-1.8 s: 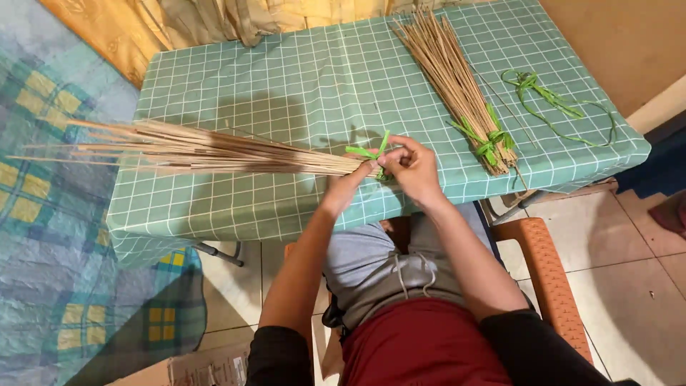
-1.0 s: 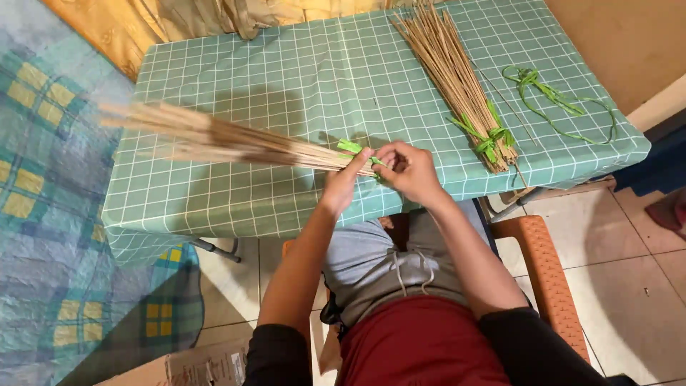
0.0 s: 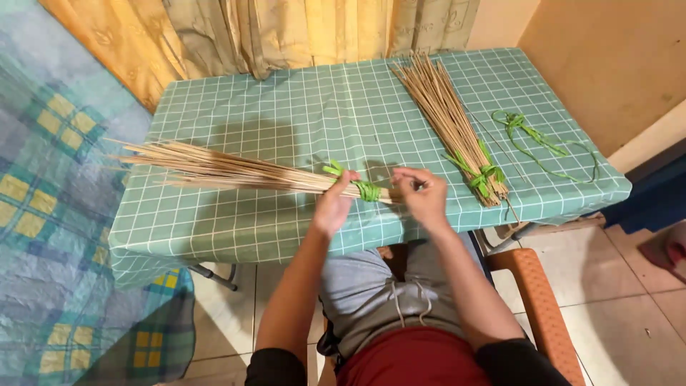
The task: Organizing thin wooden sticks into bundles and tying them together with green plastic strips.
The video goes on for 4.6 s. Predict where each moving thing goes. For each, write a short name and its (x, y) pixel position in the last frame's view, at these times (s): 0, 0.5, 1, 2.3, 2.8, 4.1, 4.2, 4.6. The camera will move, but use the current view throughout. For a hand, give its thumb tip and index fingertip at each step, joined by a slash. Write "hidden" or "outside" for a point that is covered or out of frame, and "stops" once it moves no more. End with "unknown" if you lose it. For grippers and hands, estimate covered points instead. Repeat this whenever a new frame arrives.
bundle of thin wooden sticks: (263, 176) (259, 180) (267, 160) (274, 168) (281, 162) (423, 130) stops
green plastic strip: (367, 190) (364, 186) (366, 179) (377, 195) (389, 201) (446, 176) (448, 182) (448, 182)
left hand: (345, 171)/(355, 177) (350, 168)/(364, 171) (384, 184)/(375, 175) (355, 174)/(350, 183) (376, 181)/(374, 189) (360, 177)/(359, 173) stops
right hand: (400, 177)/(392, 170) (375, 187)/(373, 172) (381, 189)/(377, 177) (393, 185)/(393, 155) (408, 187)/(395, 170) (442, 174)/(453, 168) (470, 163)/(483, 157) (462, 187)/(492, 175)

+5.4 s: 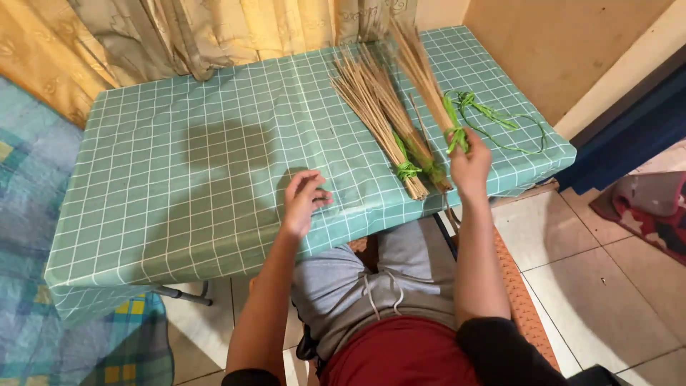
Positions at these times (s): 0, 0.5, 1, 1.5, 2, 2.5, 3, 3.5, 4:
bundle of thin wooden sticks: (428, 86) (289, 110) (257, 194) (246, 205) (243, 204) (245, 207) (248, 206) (240, 207) (240, 207)
green plastic strip: (456, 136) (374, 165) (337, 178) (318, 182) (324, 181) (330, 185) (323, 186) (334, 183) (325, 185)
left hand: (319, 177)/(318, 174) (298, 167)/(313, 161) (302, 172)/(310, 169) (314, 176)/(317, 172) (309, 175)/(313, 171) (321, 175)/(324, 174) (316, 175)/(319, 171) (318, 176)/(320, 172) (308, 177)/(315, 173)
right hand: (452, 136)/(456, 129) (378, 173)/(377, 149) (369, 186)/(359, 162) (349, 176)/(358, 167) (352, 178)/(352, 176) (363, 179)/(364, 179) (364, 173)/(355, 167) (362, 178)/(360, 183) (354, 181)/(355, 186)

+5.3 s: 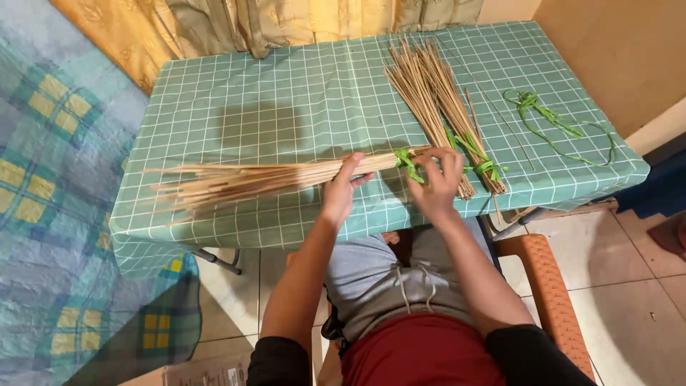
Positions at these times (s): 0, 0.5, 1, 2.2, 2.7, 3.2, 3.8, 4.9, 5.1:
bundle of thin wooden sticks: (292, 176) (293, 177) (293, 174) (292, 176) (301, 175) (291, 175) (292, 175) (374, 104) (398, 108)
green plastic strip: (404, 158) (408, 158) (395, 157) (386, 141) (410, 144) (580, 74) (489, 116) stops
left hand: (361, 161)/(361, 159) (365, 160)/(365, 159) (351, 153)/(351, 154) (335, 151)/(338, 147) (354, 158)/(357, 155) (329, 155)/(334, 153) (332, 155)/(337, 153) (361, 155)/(364, 152) (362, 158)/(362, 153)
right hand: (406, 164)/(414, 161) (418, 160)/(430, 155) (397, 169)/(406, 169) (410, 158)/(424, 140) (411, 146)/(420, 140) (560, 71)/(594, 63) (492, 143)/(522, 85) (399, 174)/(402, 139) (414, 171)/(420, 142)

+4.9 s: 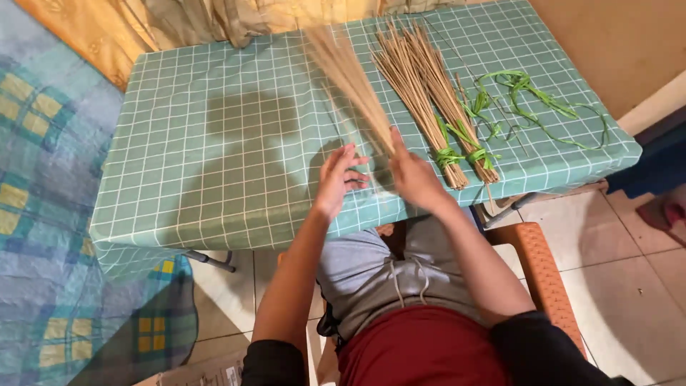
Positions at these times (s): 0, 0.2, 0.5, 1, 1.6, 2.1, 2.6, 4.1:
bundle of thin wooden sticks: (416, 105) (416, 105) (416, 105) (416, 105) (429, 93) (331, 85) (281, 197) (284, 181)
bundle of thin wooden sticks: (360, 96) (389, 99) (391, 96) (385, 98) stops
green plastic strip: (446, 157) (446, 157) (446, 157) (446, 157) (460, 141) (414, 156) (365, 157) (380, 144)
left hand: (350, 149)/(353, 145) (351, 152)/(352, 147) (359, 161)/(362, 154) (395, 140)/(393, 138) (374, 141)/(370, 141) (362, 137)/(369, 129) (372, 162)/(367, 149) (323, 144)/(347, 149)
right hand: (389, 168)/(391, 131) (406, 164)/(411, 133) (402, 165)/(400, 131) (414, 163)/(410, 147) (443, 150)/(459, 148) (395, 158)/(412, 140) (385, 158)/(383, 148) (374, 169)/(378, 165)

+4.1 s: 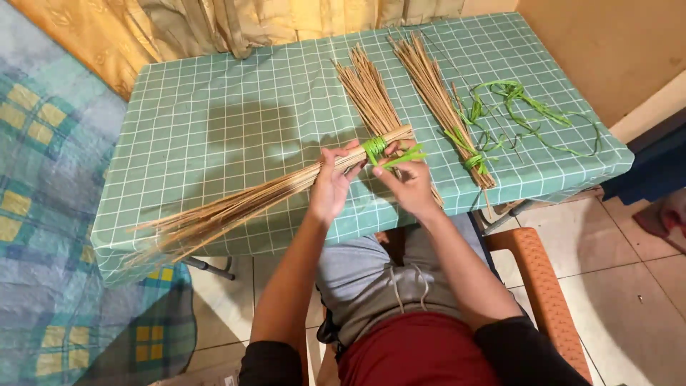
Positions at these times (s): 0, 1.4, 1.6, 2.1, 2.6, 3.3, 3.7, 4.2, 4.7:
bundle of thin wooden sticks: (284, 188) (278, 184) (284, 183) (295, 182) (294, 180) (290, 249) (242, 190) (306, 86) (402, 87)
green plastic strip: (377, 150) (361, 141) (370, 143) (404, 147) (466, 96) (504, 52) stops
left hand: (322, 151)/(346, 155) (307, 142)/(330, 145) (316, 146)/(340, 149) (338, 153)/(354, 158) (337, 152)/(353, 155) (358, 236)/(367, 238) (333, 221)/(343, 213) (321, 161)/(345, 160) (317, 149)/(330, 148)
right hand: (372, 175)/(376, 171) (385, 183)/(374, 172) (380, 169)/(387, 148) (388, 161)/(401, 144) (455, 116)/(459, 119) (535, 148)/(540, 122) (358, 243)/(337, 206) (377, 188)/(363, 160) (426, 160)/(430, 128)

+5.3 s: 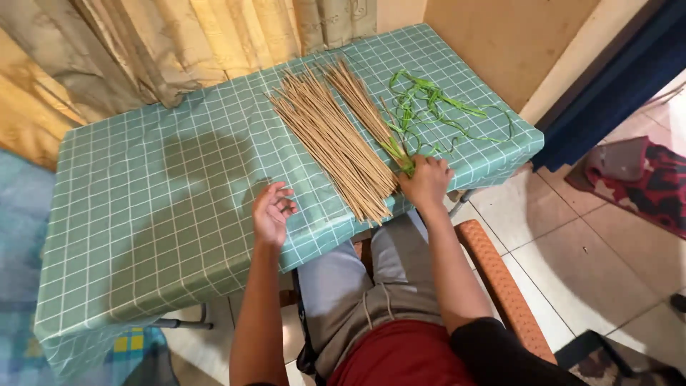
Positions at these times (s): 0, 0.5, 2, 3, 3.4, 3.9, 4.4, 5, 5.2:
bundle of thin wooden sticks: (372, 120) (364, 106) (228, 219) (223, 222) (227, 217) (226, 215) (217, 212) (218, 219) (235, 214)
green plastic strip: (405, 163) (399, 158) (283, 178) (286, 179) (310, 179) (294, 188) (282, 190) (289, 171) (325, 172)
left hand: (270, 187)/(282, 183) (275, 187)/(284, 184) (280, 182)/(284, 180) (277, 185)/(280, 182) (282, 186)/(284, 182) (277, 186)/(280, 183) (260, 184)/(270, 183) (271, 183)/(276, 181) (285, 185)/(290, 183)
right hand: (403, 176)/(413, 161) (395, 162)/(403, 152) (330, 176)/(334, 169) (322, 192)/(337, 181) (333, 194)/(337, 189) (332, 201)/(335, 189) (325, 206)/(328, 195) (327, 190)/(342, 166) (338, 177)/(352, 157)

